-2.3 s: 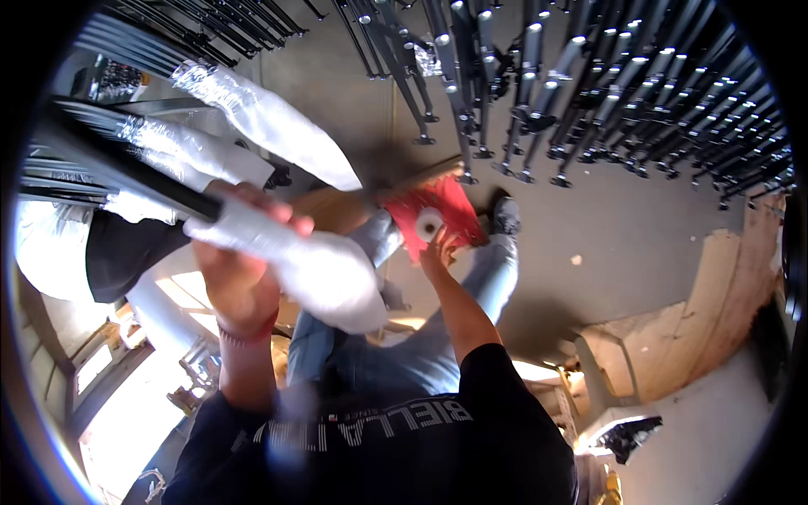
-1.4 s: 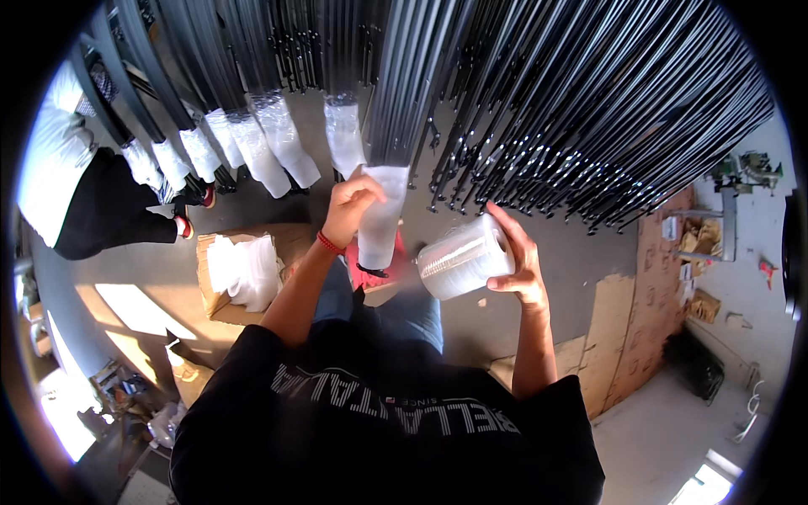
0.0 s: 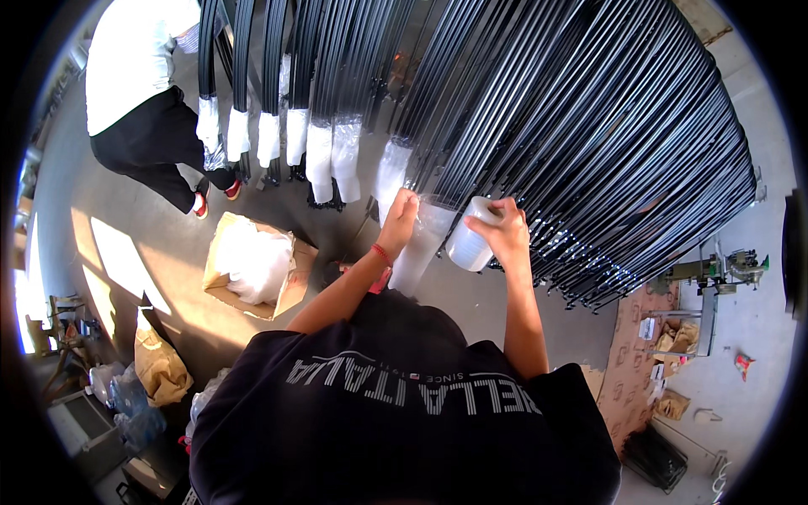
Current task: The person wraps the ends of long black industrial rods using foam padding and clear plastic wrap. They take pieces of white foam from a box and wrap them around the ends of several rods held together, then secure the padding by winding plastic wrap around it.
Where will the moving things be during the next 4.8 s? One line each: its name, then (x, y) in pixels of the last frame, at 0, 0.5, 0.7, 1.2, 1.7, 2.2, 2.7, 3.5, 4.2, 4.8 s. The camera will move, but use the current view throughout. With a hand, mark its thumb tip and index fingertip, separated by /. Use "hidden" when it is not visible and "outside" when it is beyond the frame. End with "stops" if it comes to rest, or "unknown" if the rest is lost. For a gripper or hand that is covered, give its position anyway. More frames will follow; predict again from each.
roll of clear plastic wrap: (473, 235) (469, 230) (470, 228) (470, 217) (420, 183) (419, 186) (433, 190) (410, 199) (490, 261) (500, 271)
bundle of black rods with foam-wrapped end: (439, 202) (438, 205) (437, 204) (441, 209) (441, 209) (444, 211) (456, 219) (464, 200) (471, 196) (471, 206)
left hand: (415, 199)/(417, 203) (421, 194)/(425, 197) (423, 200)/(427, 200) (425, 203)/(429, 215) (427, 211)/(427, 216) (426, 220)/(393, 211) (441, 215)/(433, 174) (417, 205)/(406, 179) (482, 284)/(489, 229) (491, 295)/(493, 248)
right hand: (470, 222)/(496, 208) (465, 207)/(495, 198) (476, 216)/(498, 190) (467, 205)/(485, 191) (442, 176)/(432, 157) (439, 181)/(426, 164) (454, 208)/(461, 191) (453, 213)/(455, 207) (457, 206)/(456, 208) (461, 202)/(458, 204)

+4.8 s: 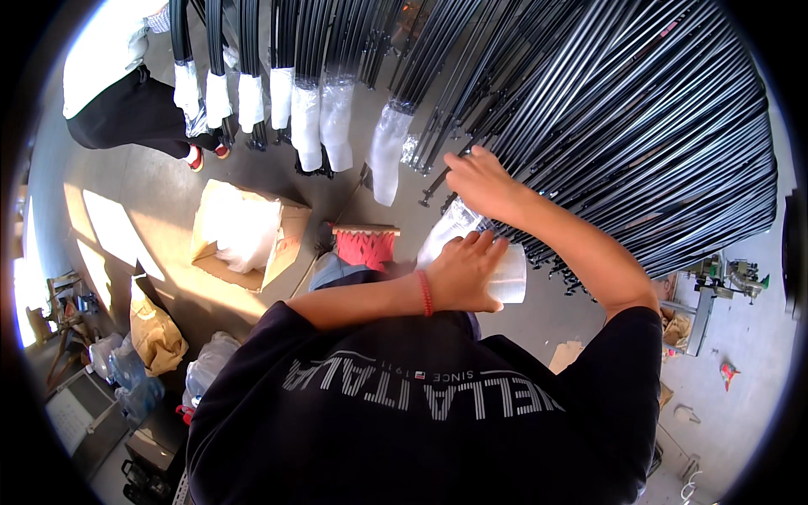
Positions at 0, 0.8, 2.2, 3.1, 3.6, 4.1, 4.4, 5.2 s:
roll of clear plastic wrap: (505, 273) (525, 246) (492, 194) (407, 161) (376, 169) (376, 195) (431, 255) (460, 257)
bundle of black rods with foam-wrapped end: (480, 192) (519, 184) (463, 210) (440, 197) (449, 192) (446, 197) (449, 192) (480, 198)
left hand: (491, 298)/(500, 247) (519, 268)/(518, 225) (445, 190)/(458, 198) (416, 182)/(429, 150) (379, 191)/(383, 153) (384, 237)/(395, 177) (414, 300)/(426, 220) (425, 200)/(437, 174)
right hand: (468, 185)/(465, 187) (523, 252)/(546, 245) (483, 177)/(494, 166) (413, 162)/(412, 138) (491, 169)/(422, 155) (443, 190)/(421, 175) (434, 188)/(425, 176) (461, 277)/(471, 239)

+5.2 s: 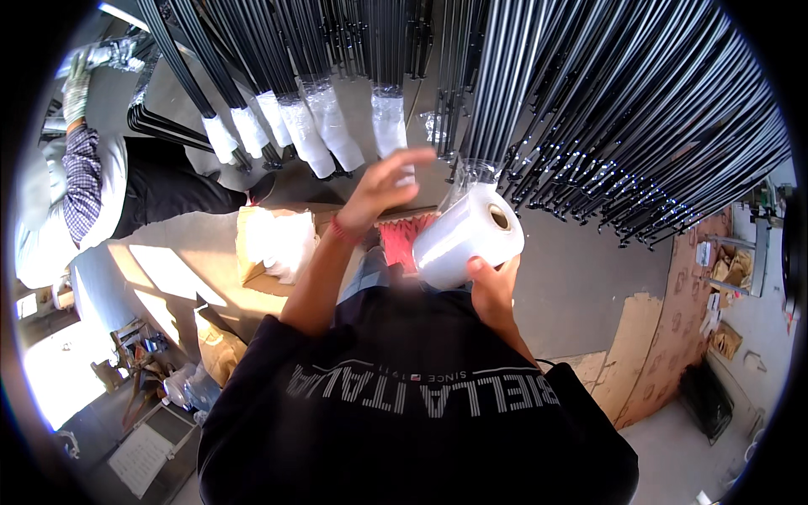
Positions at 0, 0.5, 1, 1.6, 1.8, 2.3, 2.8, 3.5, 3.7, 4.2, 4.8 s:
roll of clear plastic wrap: (467, 237) (503, 204) (386, 199) (368, 249) (416, 264) (450, 261) (471, 243) (494, 238) (500, 238) (500, 237) (491, 238)
bundle of black rods with foam-wrapped end: (478, 167) (449, 170) (441, 168) (434, 163) (456, 165) (456, 165) (456, 165) (474, 163) stops
left hand: (418, 185)/(428, 152) (441, 185)/(456, 185) (390, 202)/(379, 155) (374, 277)/(377, 220) (415, 307)/(398, 236) (457, 293)/(429, 240) (428, 203)/(434, 186) (468, 225)/(473, 201) (471, 233)/(478, 200) (469, 239)/(481, 204) (469, 205)/(464, 198)
right hand: (469, 260)/(479, 213) (506, 199)/(512, 184) (401, 200)/(391, 189) (443, 214)/(436, 197) (427, 235)/(424, 215) (470, 266)/(499, 236) (481, 254)/(489, 212) (480, 239)/(540, 226) (484, 232)/(547, 215) (484, 231)/(541, 212) (492, 228)/(517, 215)

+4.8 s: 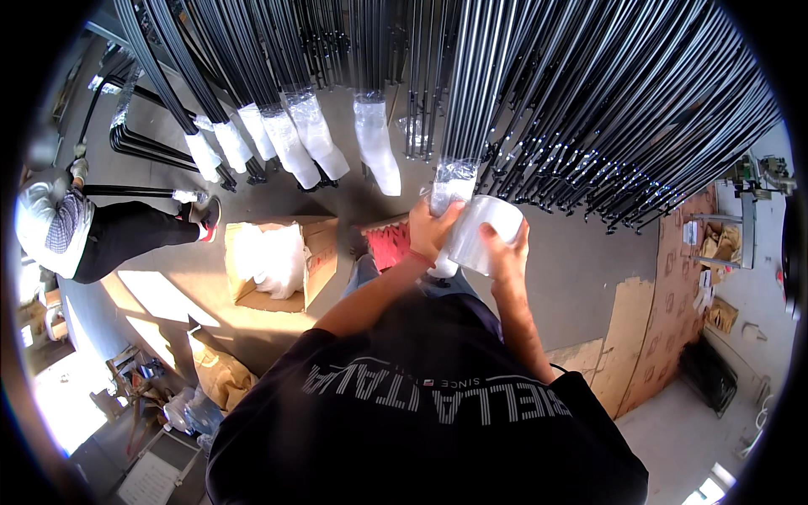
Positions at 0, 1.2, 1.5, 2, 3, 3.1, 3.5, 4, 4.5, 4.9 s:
roll of clear plastic wrap: (484, 235) (491, 208) (488, 202) (504, 224) (416, 254) (414, 254) (402, 245) (395, 253) stops
bundle of black rods with foam-wrapped end: (458, 164) (445, 168) (439, 158) (431, 131) (437, 106) stops
left hand: (461, 205)/(455, 198) (419, 191)/(438, 188) (434, 186)/(435, 174) (430, 129)/(430, 128) (425, 268)/(417, 241) (420, 273)/(413, 244) (405, 266)/(403, 257) (367, 274)/(368, 268) (286, 269)/(284, 270) (265, 299)/(265, 290)
right hand: (484, 225)/(508, 212) (515, 209)/(484, 185) (526, 204)/(486, 176) (538, 219)/(493, 197) (417, 271)/(419, 233) (421, 274)/(415, 238) (402, 257)/(401, 235) (400, 268)/(398, 243) (305, 256)/(301, 251) (171, 386)/(165, 378)

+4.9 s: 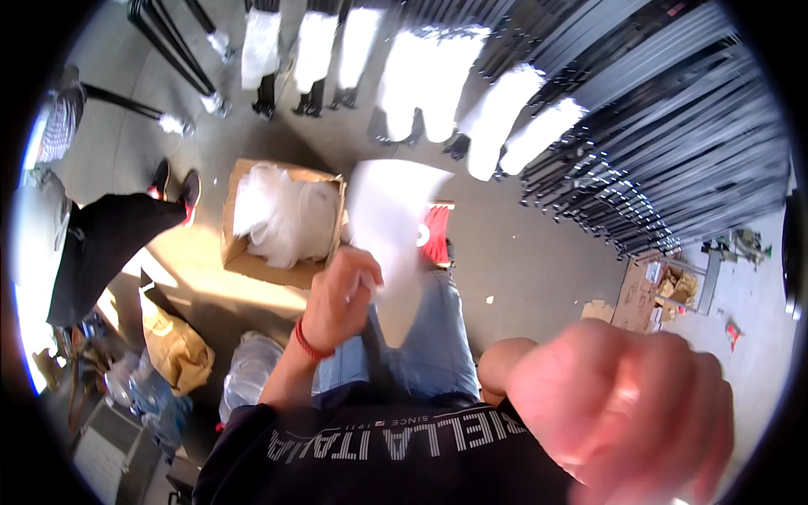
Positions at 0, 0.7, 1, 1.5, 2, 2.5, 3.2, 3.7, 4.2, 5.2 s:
white foam sheet: (391, 234) (682, 442) (756, 341) (621, 180) (605, 166) (615, 175) (619, 181) (610, 175) (623, 189) (626, 199)
small bunch of bare black rods: hidden hidden hidden (646, 46) (634, 43) (647, 45) (662, 54) (657, 58) (659, 64) (666, 85)

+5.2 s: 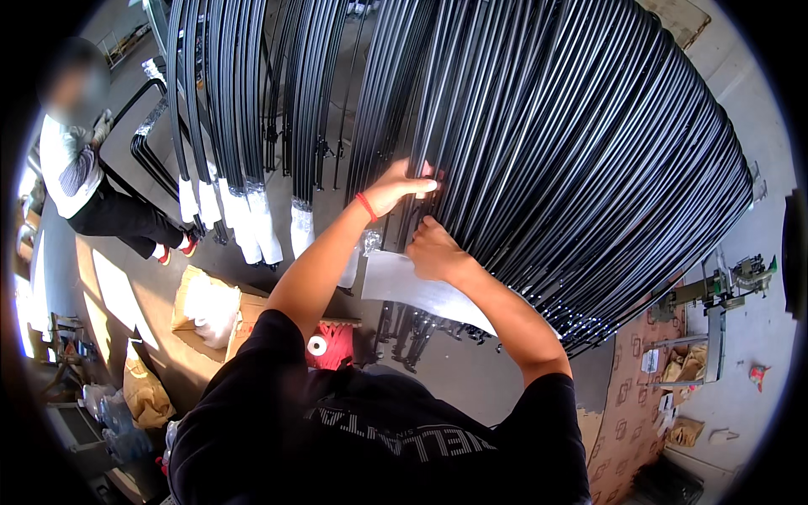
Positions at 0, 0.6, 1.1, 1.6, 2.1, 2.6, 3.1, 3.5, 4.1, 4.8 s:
white foam sheet: (424, 290) (409, 293) (445, 296) (435, 298) (441, 291) (437, 288) (440, 286) (437, 286) stops
small bunch of bare black rods: (422, 149) (403, 179) (386, 206) (380, 222) (399, 221) (392, 224) stops
left hand: (433, 184)/(425, 176) (417, 207)/(414, 215) (385, 265)/(383, 267) (377, 281)/(373, 281) (390, 290)/(380, 271) (380, 291)/(369, 275) (366, 291)/(360, 294) (361, 283)/(360, 288) (365, 283)/(362, 278) (390, 296)/(381, 281)
right hand: (426, 259)/(429, 256) (411, 274)/(408, 270) (431, 271)/(426, 278) (405, 268)/(400, 263) (416, 264)/(401, 252) (412, 268)/(403, 262) (414, 267)/(409, 262) (411, 268)/(388, 254) (407, 268)/(382, 257) (410, 268)/(389, 264)

